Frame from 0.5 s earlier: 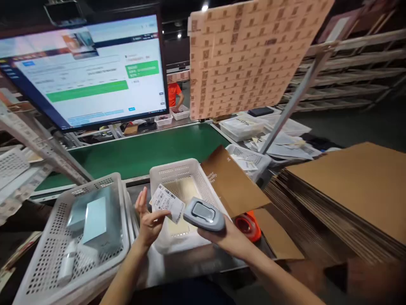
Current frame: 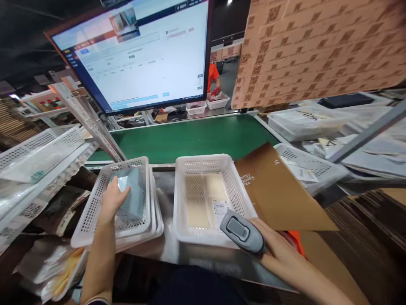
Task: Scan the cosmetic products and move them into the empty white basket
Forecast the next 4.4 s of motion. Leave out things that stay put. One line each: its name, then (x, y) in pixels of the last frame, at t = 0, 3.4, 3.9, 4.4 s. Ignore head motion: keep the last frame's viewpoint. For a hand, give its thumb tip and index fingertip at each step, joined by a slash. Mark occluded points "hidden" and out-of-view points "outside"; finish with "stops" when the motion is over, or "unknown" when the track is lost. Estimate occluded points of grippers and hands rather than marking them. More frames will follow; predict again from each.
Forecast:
gray barcode scanner: (241, 231) (208, 208) (221, 205) (200, 209)
light blue cosmetic box: (130, 195) (206, 180) stops
small clear sachet: hidden (154, 172) (184, 204) (184, 204)
left hand: (129, 186)/(115, 177) (144, 173)/(143, 174) (134, 182)/(132, 178) unknown
right hand: (248, 245)/(236, 227) (220, 218)/(207, 207) (230, 215)/(211, 200) (213, 218)/(197, 206)

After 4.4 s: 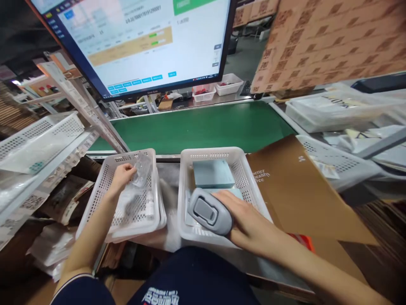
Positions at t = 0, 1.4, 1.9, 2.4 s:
gray barcode scanner: (209, 212) hidden outside outside
small white bottle in plastic wrap: (150, 203) hidden hidden (208, 201)
right hand: (225, 224)/(206, 209) outside unknown

